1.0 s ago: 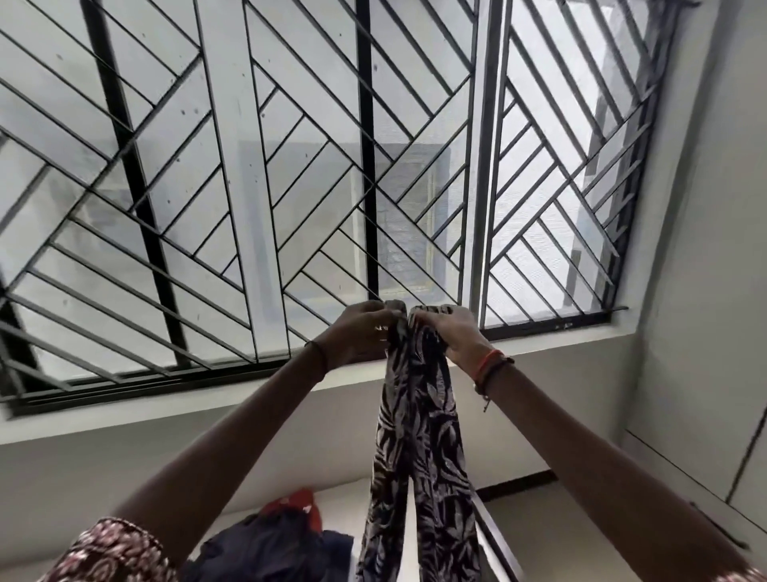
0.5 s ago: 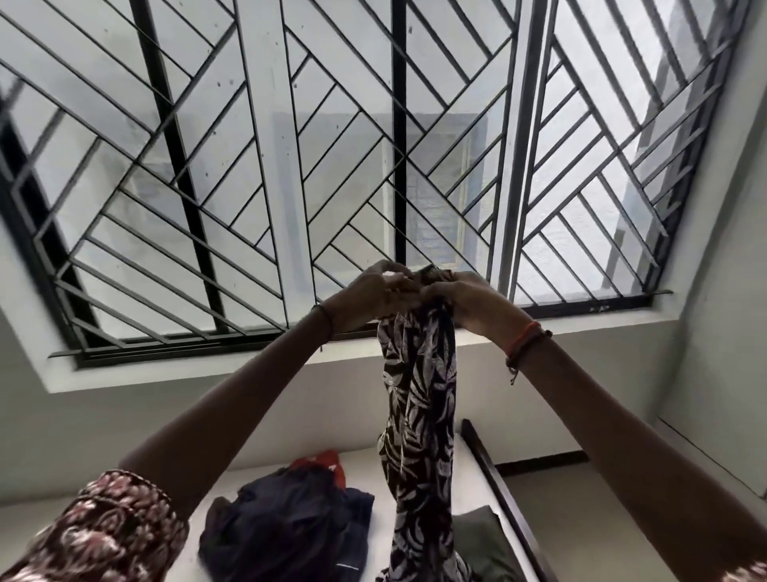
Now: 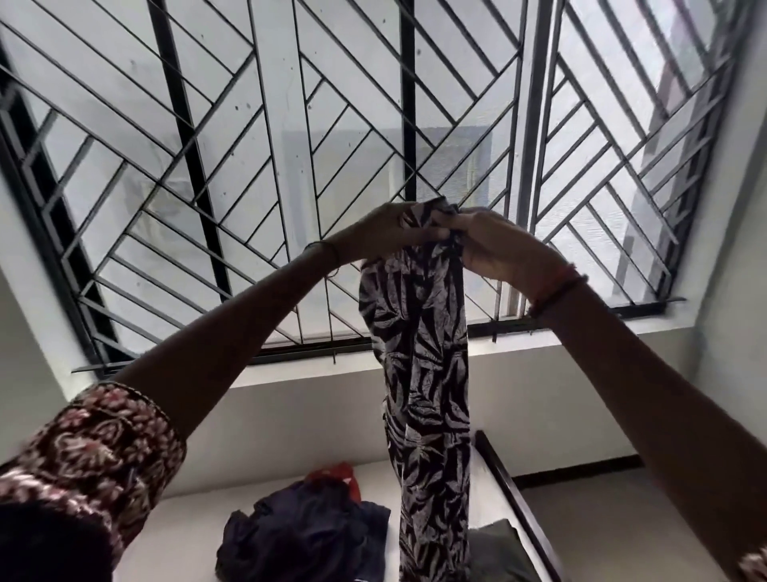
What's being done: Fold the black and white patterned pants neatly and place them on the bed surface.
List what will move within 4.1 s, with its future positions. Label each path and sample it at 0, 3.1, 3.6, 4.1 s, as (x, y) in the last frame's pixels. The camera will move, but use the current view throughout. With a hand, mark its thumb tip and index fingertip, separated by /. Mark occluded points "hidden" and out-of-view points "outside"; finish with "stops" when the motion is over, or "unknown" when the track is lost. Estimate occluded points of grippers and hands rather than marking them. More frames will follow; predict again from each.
black and white leaf-patterned pants: (422, 390) (346, 326) (340, 348) (353, 395)
right hand: (432, 216)/(420, 218) (377, 423)/(383, 404) (405, 422)/(408, 421) (443, 414)/(442, 415)

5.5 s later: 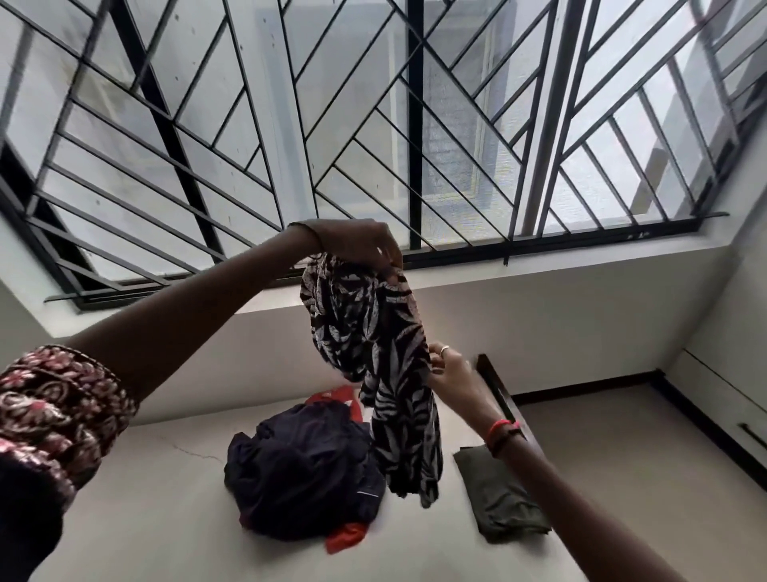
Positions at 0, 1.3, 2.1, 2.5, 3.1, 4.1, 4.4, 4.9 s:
black and white leaf-patterned pants: (381, 354) (351, 295) (344, 294) (337, 302) (359, 353) (408, 460) (410, 467) (408, 479)
left hand: (397, 278)/(401, 275) (340, 178)/(349, 177) (334, 168)/(341, 166) (311, 162)/(322, 163) (258, 286)/(257, 287) (407, 391)/(402, 401) (402, 390)/(400, 385) (394, 378)/(398, 395)
right hand: (414, 369)/(417, 361) (385, 417)/(387, 406) unknown

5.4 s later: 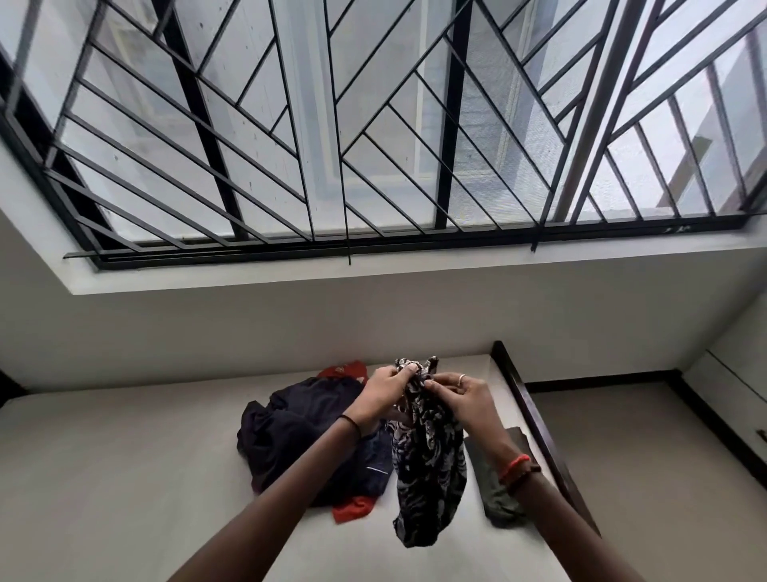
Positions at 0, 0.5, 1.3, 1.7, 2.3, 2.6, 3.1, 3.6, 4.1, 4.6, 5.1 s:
black and white leaf-patterned pants: (428, 462) (436, 471) (410, 480) (421, 484) (437, 505) (437, 417) (422, 490) outside (416, 544) stops
left hand: (416, 365)/(420, 381) (406, 373)/(417, 380) (408, 411)/(404, 400) (411, 440)/(408, 424) (410, 433)/(424, 426) (419, 383)/(426, 374) (376, 572)/(394, 556) outside (387, 569)/(385, 558) outside outside
right hand: (423, 387)/(425, 381) (416, 417)/(417, 371) (430, 445)/(428, 391) (447, 466)/(432, 437) (462, 457)/(453, 441) (468, 395)/(460, 377) outside/(423, 568) outside (431, 579)/(424, 569) outside outside

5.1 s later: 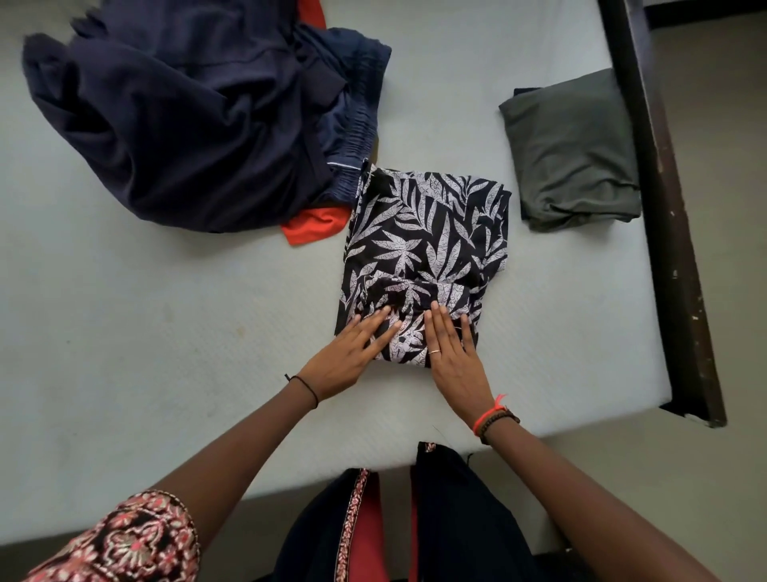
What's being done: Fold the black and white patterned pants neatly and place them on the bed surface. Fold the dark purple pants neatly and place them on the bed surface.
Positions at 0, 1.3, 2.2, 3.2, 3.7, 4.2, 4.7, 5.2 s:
black and white leaf-patterned pants: (422, 262) (425, 273) (519, 308) (665, 309) (641, 310) (638, 255) stops
dark purple pants: (180, 114) (180, 114) (180, 114) (180, 114) (180, 114) (180, 114) (206, 120) (204, 107)
left hand: (355, 348)/(392, 321) (355, 305)/(354, 327) (459, 297)/(469, 290) (616, 365)/(590, 353) (589, 357)/(580, 347) (369, 224)/(377, 229) (263, 138)/(249, 104) (270, 128)/(274, 126)
right hand: (459, 346)/(436, 312) (448, 258)/(467, 245) (517, 325)/(501, 335) (662, 351)/(666, 337) (656, 350)/(692, 347) (509, 238)/(507, 229) (321, 141)/(318, 140) (264, 63)/(273, 93)

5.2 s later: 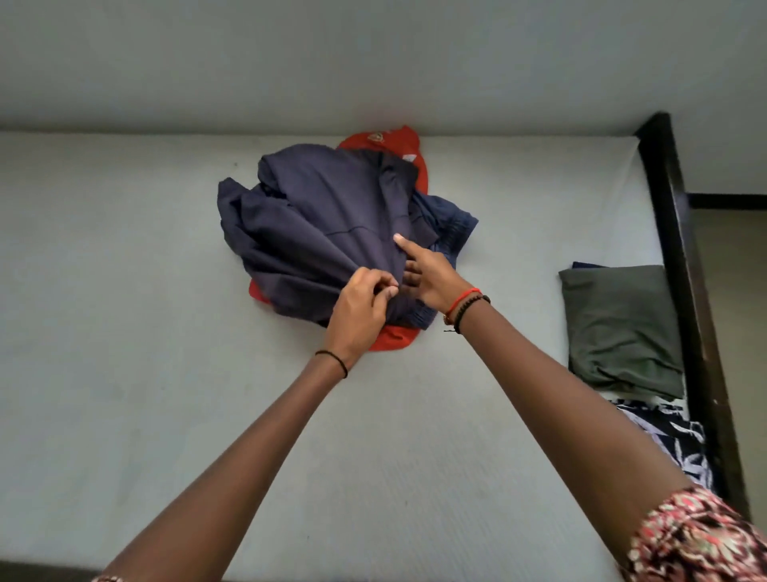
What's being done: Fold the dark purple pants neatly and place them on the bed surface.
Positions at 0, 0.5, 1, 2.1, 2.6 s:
dark purple pants: (326, 234) (359, 251) (491, 255) outside hidden
left hand: (387, 288)/(390, 286) (495, 373)/(506, 378) unknown
right hand: (392, 240)/(392, 258) (447, 201)/(443, 208) unknown

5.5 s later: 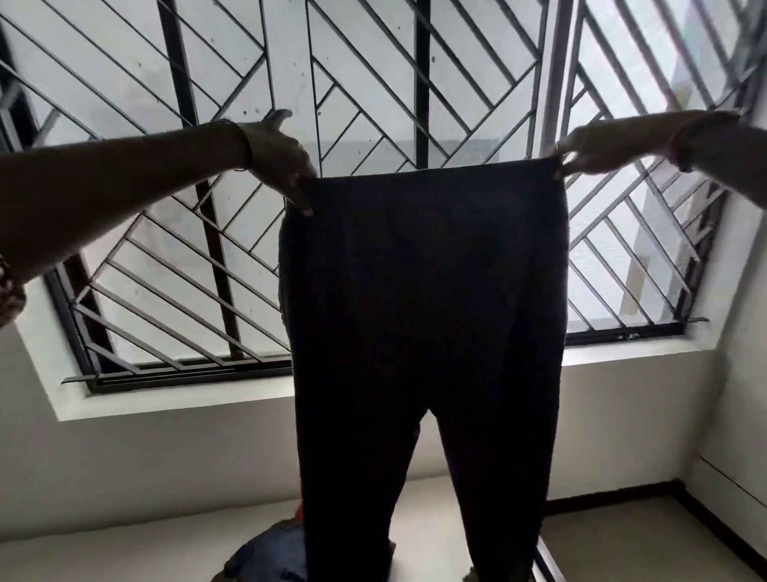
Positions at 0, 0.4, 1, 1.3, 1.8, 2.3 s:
dark purple pants: hidden (414, 335) (412, 358) (423, 359) (428, 381) (423, 357)

